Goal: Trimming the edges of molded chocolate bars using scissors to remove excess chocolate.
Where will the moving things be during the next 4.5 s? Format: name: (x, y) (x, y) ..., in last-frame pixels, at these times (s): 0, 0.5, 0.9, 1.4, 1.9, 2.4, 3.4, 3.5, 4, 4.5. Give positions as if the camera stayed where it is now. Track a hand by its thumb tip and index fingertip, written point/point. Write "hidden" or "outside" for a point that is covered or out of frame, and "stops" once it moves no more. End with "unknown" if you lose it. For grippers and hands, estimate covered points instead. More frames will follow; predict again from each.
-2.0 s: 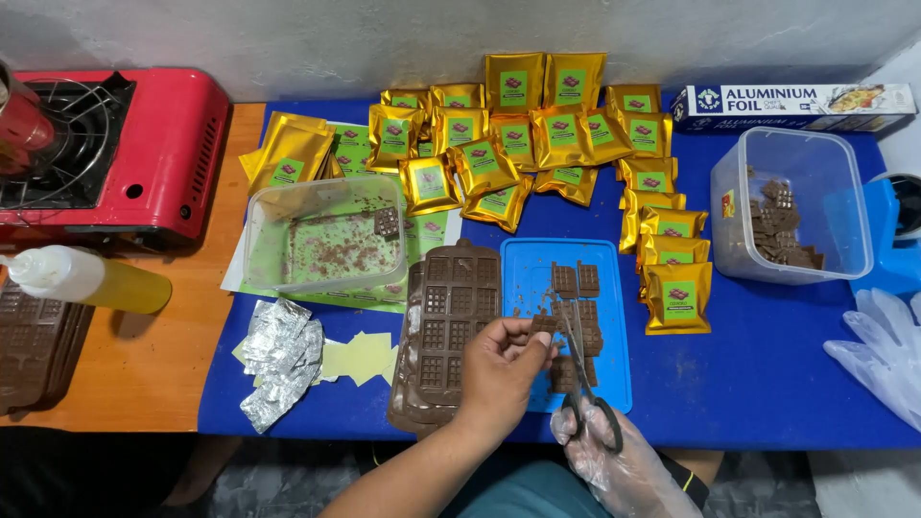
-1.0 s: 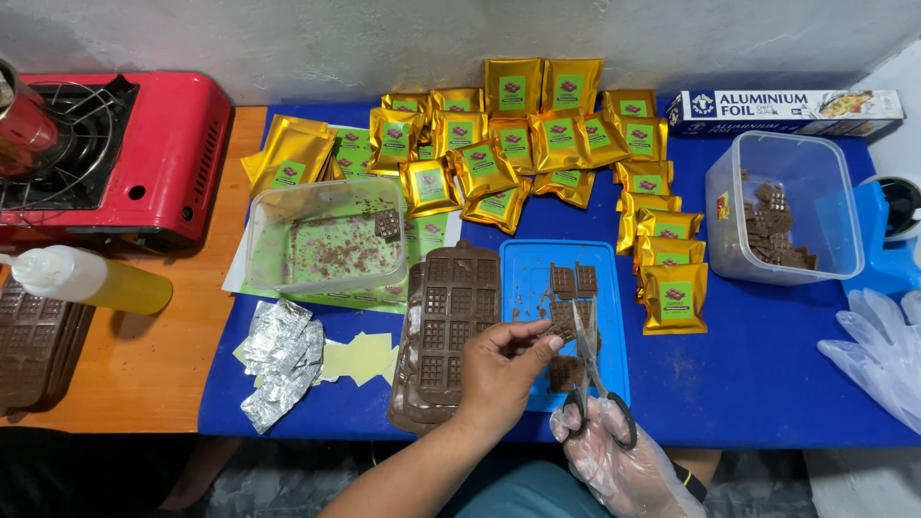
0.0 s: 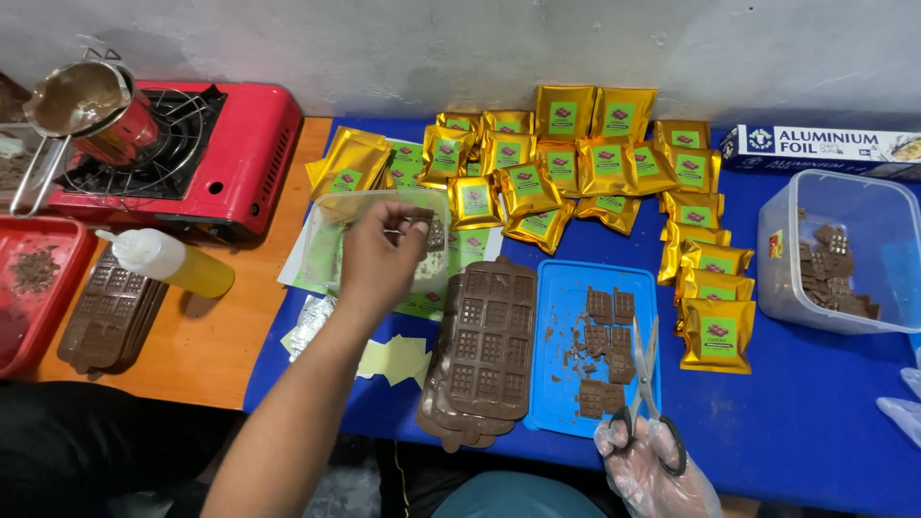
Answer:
black-handled scissors: (643, 391) (648, 395) (646, 397) (607, 382) (581, 380) (669, 386) (692, 402) (692, 401) (692, 397) (682, 403)
small molded chocolate bar: (419, 220) (426, 228) (432, 233) stops
small molded chocolate bar: (599, 305) (599, 305) (599, 305) (599, 305) (599, 305) (599, 305) (607, 305) (603, 305) (606, 332) (599, 345)
left hand: (421, 227)/(420, 217) (431, 226)/(420, 219) (435, 233)/(411, 229) (533, 289)/(506, 300) (545, 338)/(549, 317) (559, 322)/(558, 302) (609, 318)/(606, 289) (610, 317)/(605, 305) (603, 332)/(598, 323) (599, 346)/(604, 331)
right hand: (657, 419)/(640, 423) (648, 427)/(625, 439) (651, 426)/(652, 456) (624, 402)/(606, 430) (598, 390)/(571, 430) (680, 416)/(657, 434) (695, 438)/(692, 426) (694, 435)/(692, 423) (695, 431)/(696, 418) (673, 425)/(657, 429)

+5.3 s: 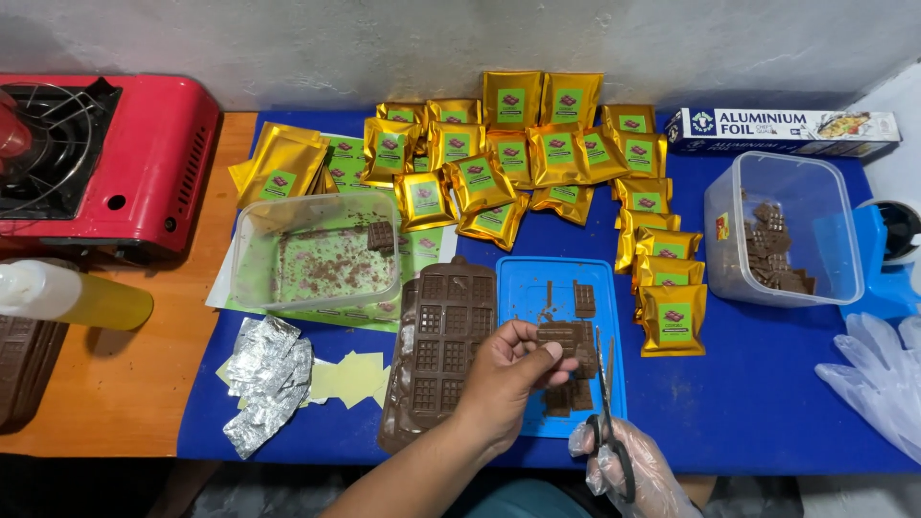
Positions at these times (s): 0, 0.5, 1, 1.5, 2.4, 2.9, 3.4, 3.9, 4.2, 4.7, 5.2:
black-handled scissors: (606, 414) (593, 418) (592, 418) (593, 418) (589, 413) (595, 408) (589, 407) stops
left hand: (558, 347)/(539, 342) (565, 354)/(549, 347) (569, 358)/(570, 346) (568, 359)/(569, 348) (567, 358)/(566, 355) (550, 348)/(549, 357) (552, 347)/(554, 317) (553, 347)/(551, 347) (558, 349)/(560, 342) stops
right hand: (605, 448)/(581, 442) (582, 446)/(571, 444) (581, 440)/(572, 447) (579, 447)/(578, 443) (575, 451)/(591, 464) (593, 417)/(602, 453) (578, 440)/(598, 453) (579, 447)/(590, 452) (573, 441)/(571, 451) stops

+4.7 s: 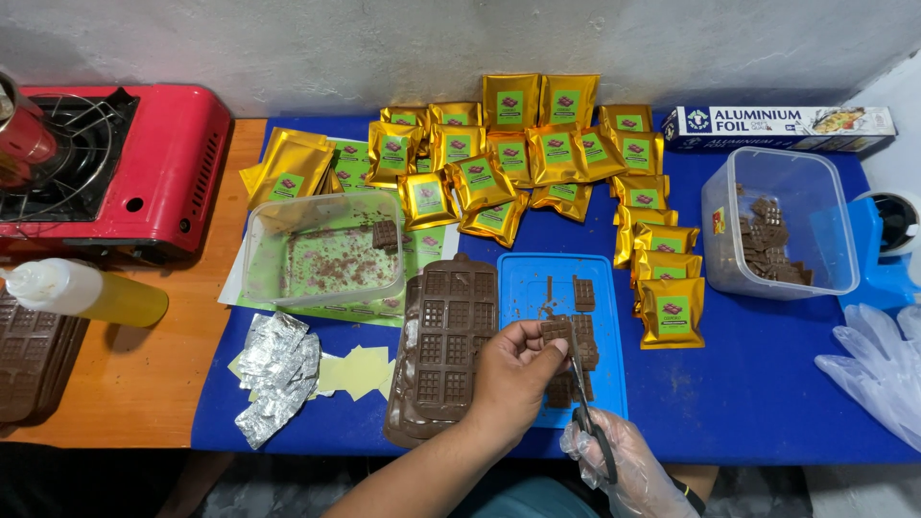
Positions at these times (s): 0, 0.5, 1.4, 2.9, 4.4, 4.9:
black-handled scissors: (584, 401) (584, 401) (581, 403) (586, 402) (559, 351) (602, 370)
small molded chocolate bar: (557, 337) (556, 337) (553, 335) (555, 341) (513, 331) (538, 329)
left hand: (562, 342)/(559, 334) (563, 342)/(558, 337) (560, 339)/(557, 335) (562, 347)/(554, 343) (513, 335)/(519, 337) (538, 330)/(539, 339)
right hand: (578, 432)/(573, 442) (577, 431)/(578, 444) (575, 444)/(595, 451) (578, 429)/(584, 438) (587, 354)/(562, 400) (605, 394)/(583, 430)

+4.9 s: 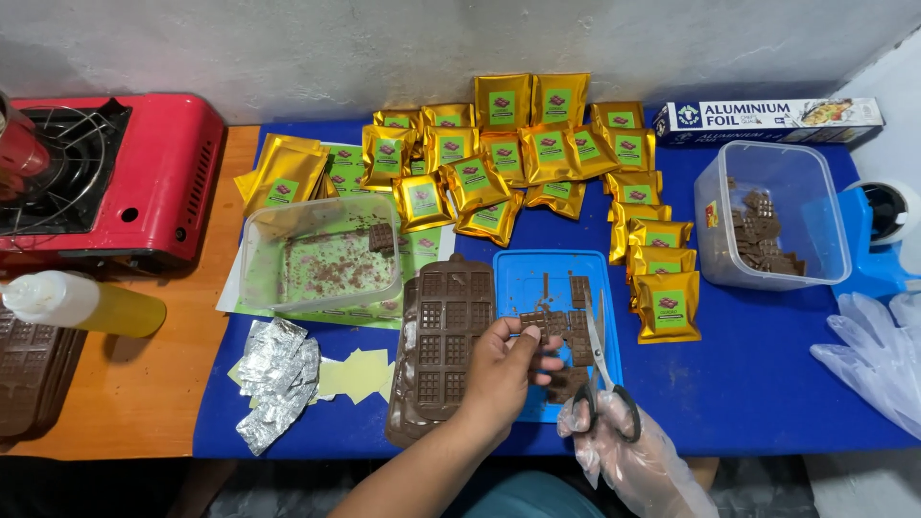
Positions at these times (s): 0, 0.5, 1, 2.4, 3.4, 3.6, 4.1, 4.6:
black-handled scissors: (599, 366) (589, 392) (586, 385) (623, 387) (611, 396) (600, 398) (597, 401) (594, 404)
small molded chocolate bar: (534, 327) (528, 323) (522, 325) (542, 344) hidden hidden hidden (550, 341)
left hand: (534, 327)/(535, 336) (528, 327)/(530, 336) (521, 327)/(524, 338) (542, 346)/(551, 337) (562, 349)/(568, 352) (563, 359)/(567, 370) (558, 352)/(568, 341) (554, 343)/(557, 332)
right hand: (602, 388)/(581, 425) (591, 422)/(583, 445) (591, 410)/(581, 439) (618, 415)/(605, 417) (614, 435)/(599, 430) (602, 446)/(584, 434) (596, 439)/(583, 439) (591, 439)/(584, 438)

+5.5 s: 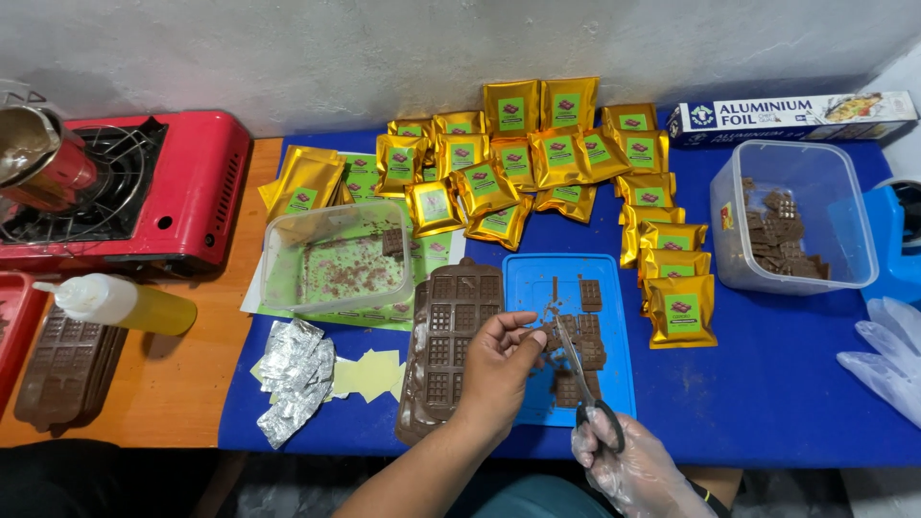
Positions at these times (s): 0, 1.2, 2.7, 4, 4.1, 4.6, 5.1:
black-handled scissors: (583, 383) (630, 373) stops
small molded chocolate bar: (548, 335) hidden (391, 238) stops
left hand: (540, 335)/(536, 320) (391, 223)/(385, 216) (565, 331)/(561, 319) (565, 339)/(549, 326) (573, 347)/(546, 330) (528, 331)/(539, 315) (563, 336)/(559, 309)
right hand: (597, 407)/(617, 438) (644, 402)/(636, 433) (659, 403)/(647, 435) stops

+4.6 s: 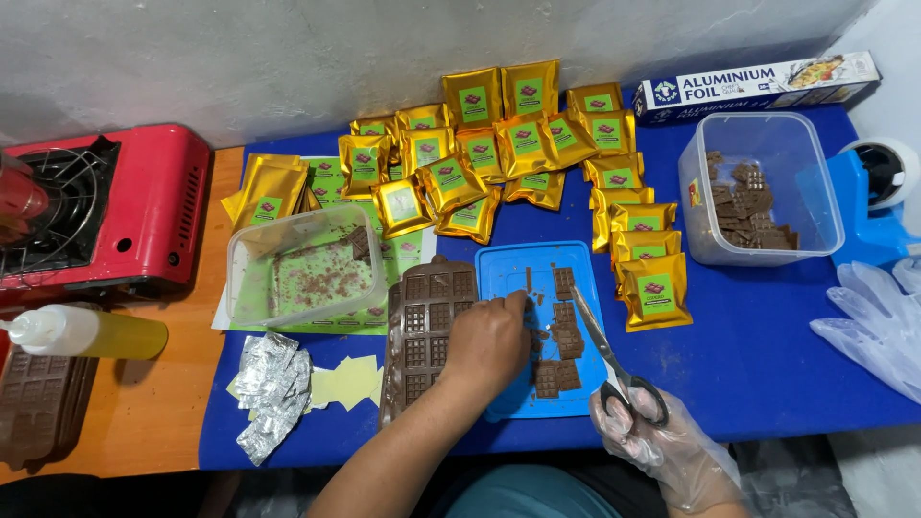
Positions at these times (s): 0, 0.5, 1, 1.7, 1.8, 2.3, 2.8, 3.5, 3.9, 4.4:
black-handled scissors: (610, 363) (611, 362) (608, 384) (587, 393) (581, 391) (589, 349) (574, 387) stops
small molded chocolate bar: hidden (535, 324) (527, 329) (522, 317) (522, 317) (529, 306) (529, 323) stops
left hand: (504, 327)/(514, 309) (535, 330)/(531, 303) (538, 335)/(527, 347) (532, 329)/(530, 341) (533, 330)/(526, 340) (533, 305)/(528, 327) (532, 324)/(523, 344) (540, 331)/(531, 349) stops
right hand: (634, 393)/(621, 419) (635, 391)/(625, 417) (620, 424)/(598, 429) (592, 410)/(584, 414) (569, 420)/(566, 420) (580, 383)/(565, 381) (566, 402)/(562, 426) (573, 410)/(572, 432) (584, 403)/(577, 419) (582, 401)/(580, 414)

